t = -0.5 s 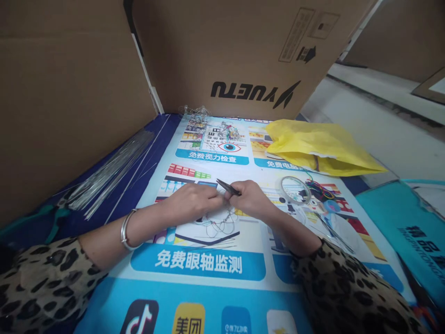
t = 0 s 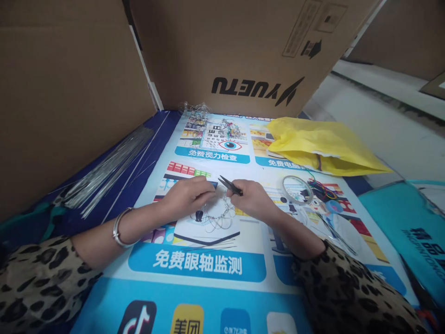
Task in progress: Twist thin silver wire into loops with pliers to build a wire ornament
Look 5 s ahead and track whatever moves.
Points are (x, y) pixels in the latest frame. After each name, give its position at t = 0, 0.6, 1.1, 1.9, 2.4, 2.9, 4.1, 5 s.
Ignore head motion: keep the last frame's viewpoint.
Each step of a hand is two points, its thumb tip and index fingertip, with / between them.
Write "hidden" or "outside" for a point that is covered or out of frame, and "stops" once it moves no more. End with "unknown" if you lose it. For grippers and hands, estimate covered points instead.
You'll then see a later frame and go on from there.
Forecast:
yellow-handled needle-nose pliers: (234, 188) (255, 170) (261, 174) (245, 194) (236, 200) (235, 202) stops
left hand: (211, 193)/(210, 196) (208, 194)/(206, 201) (208, 194)/(207, 200) (208, 195)/(210, 200) (206, 195)/(207, 201) stops
right hand: (234, 197)/(229, 197) (245, 174)/(237, 170) (251, 173)/(246, 177) (235, 197)/(240, 193) (231, 205)/(240, 198) (230, 207)/(239, 199) (230, 207)/(241, 204) (230, 206)/(241, 205)

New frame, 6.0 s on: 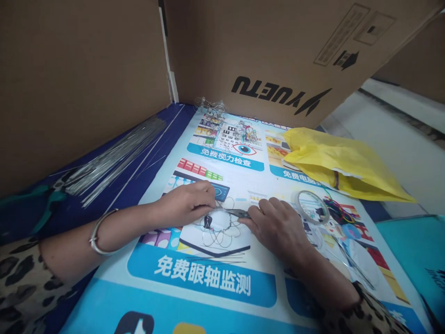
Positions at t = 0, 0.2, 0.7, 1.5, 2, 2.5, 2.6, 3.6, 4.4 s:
yellow-handled needle-nose pliers: (243, 214) (244, 215) (242, 214) (241, 214) (242, 214) (248, 209) (249, 210) (248, 226) (246, 212)
right hand: (243, 219)/(255, 218) (242, 219)/(254, 219) (241, 219)/(253, 219) (240, 220)/(253, 218) (239, 220)/(251, 218) (242, 213)/(254, 215) (243, 214)/(254, 215) (247, 234)/(255, 219) (244, 218)/(253, 212)

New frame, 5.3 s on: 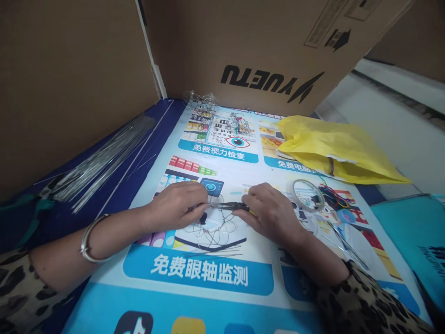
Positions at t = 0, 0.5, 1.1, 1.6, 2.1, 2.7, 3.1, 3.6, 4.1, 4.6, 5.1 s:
yellow-handled needle-nose pliers: (241, 206) (236, 207) (235, 206) (235, 207) (235, 206) (239, 204) (235, 206) (234, 206) (243, 201) (245, 197) (252, 189)
left hand: (206, 206)/(202, 210) (206, 204)/(202, 209) (206, 204)/(202, 210) (206, 203)/(202, 210) (206, 203)/(203, 209) (206, 203)/(203, 209) (207, 204)/(202, 210) (206, 203)/(203, 209) (206, 200)/(209, 199) (210, 210)/(219, 199) (211, 213)/(213, 197)
right hand: (236, 212)/(245, 205) (233, 214)/(244, 210) (233, 214)/(243, 211) (233, 213)/(244, 212) (234, 213)/(244, 210) (237, 210)/(247, 208) (234, 212)/(244, 209) (234, 212)/(243, 211) (238, 205)/(248, 206) (241, 201)/(248, 200) (248, 192)/(253, 189)

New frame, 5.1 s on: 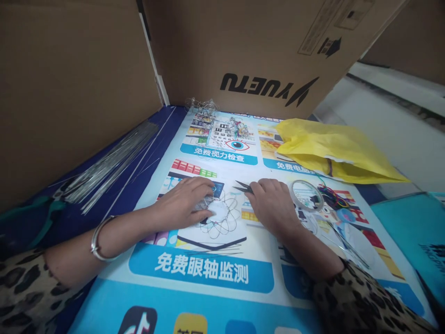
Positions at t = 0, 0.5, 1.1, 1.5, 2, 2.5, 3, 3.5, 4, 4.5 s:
left hand: (211, 213)/(214, 198) (208, 199)/(212, 195) (210, 229)/(218, 198) stops
right hand: (248, 193)/(252, 190) (239, 202)/(235, 197) (228, 219)/(228, 191) (229, 219)/(229, 193) (232, 214)/(229, 195) (239, 206)/(233, 196) (245, 204)/(228, 193) (242, 206)/(226, 191) (238, 206)/(224, 191) (240, 200)/(226, 189)

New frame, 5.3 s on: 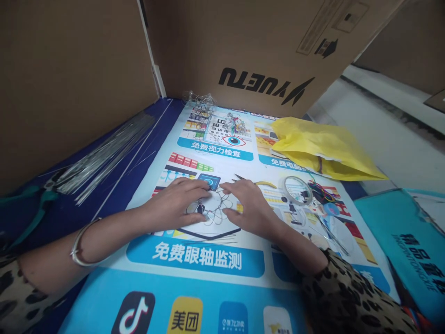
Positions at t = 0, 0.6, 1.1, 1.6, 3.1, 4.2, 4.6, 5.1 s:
left hand: (204, 218)/(212, 197) (201, 213)/(210, 198) (199, 212)/(211, 196) (193, 216)/(211, 194) (193, 215)/(201, 201) (194, 214)/(199, 200) (210, 192)/(202, 190) (208, 190)/(210, 186)
right hand: (227, 208)/(221, 186) (227, 208)/(217, 197) (228, 208)/(215, 214) (229, 208)/(215, 218) (228, 209)/(214, 217) (228, 209)/(214, 217) (229, 209)/(215, 217) (226, 207)/(223, 183)

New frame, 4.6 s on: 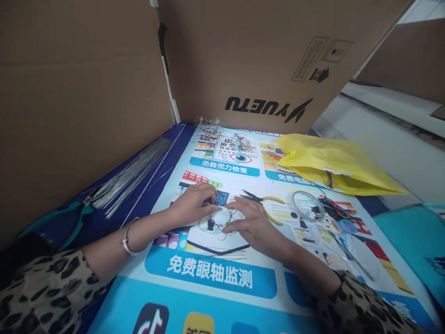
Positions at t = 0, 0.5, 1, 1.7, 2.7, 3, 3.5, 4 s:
looped silver wire ornament: (220, 219) (221, 217) (223, 218) (221, 217) (221, 221) (221, 222) (226, 227) (226, 229)
left hand: (219, 207)/(212, 205) (217, 205)/(219, 201) (220, 218)/(227, 194) (220, 220)/(226, 195) (220, 239)/(228, 200) (220, 238)/(231, 200) (227, 241)/(234, 207) (220, 251)/(233, 214)
right hand: (238, 224)/(224, 232) (235, 222)/(231, 198) (236, 221)/(232, 195) (236, 219)/(227, 201) (229, 229)/(226, 203) stops

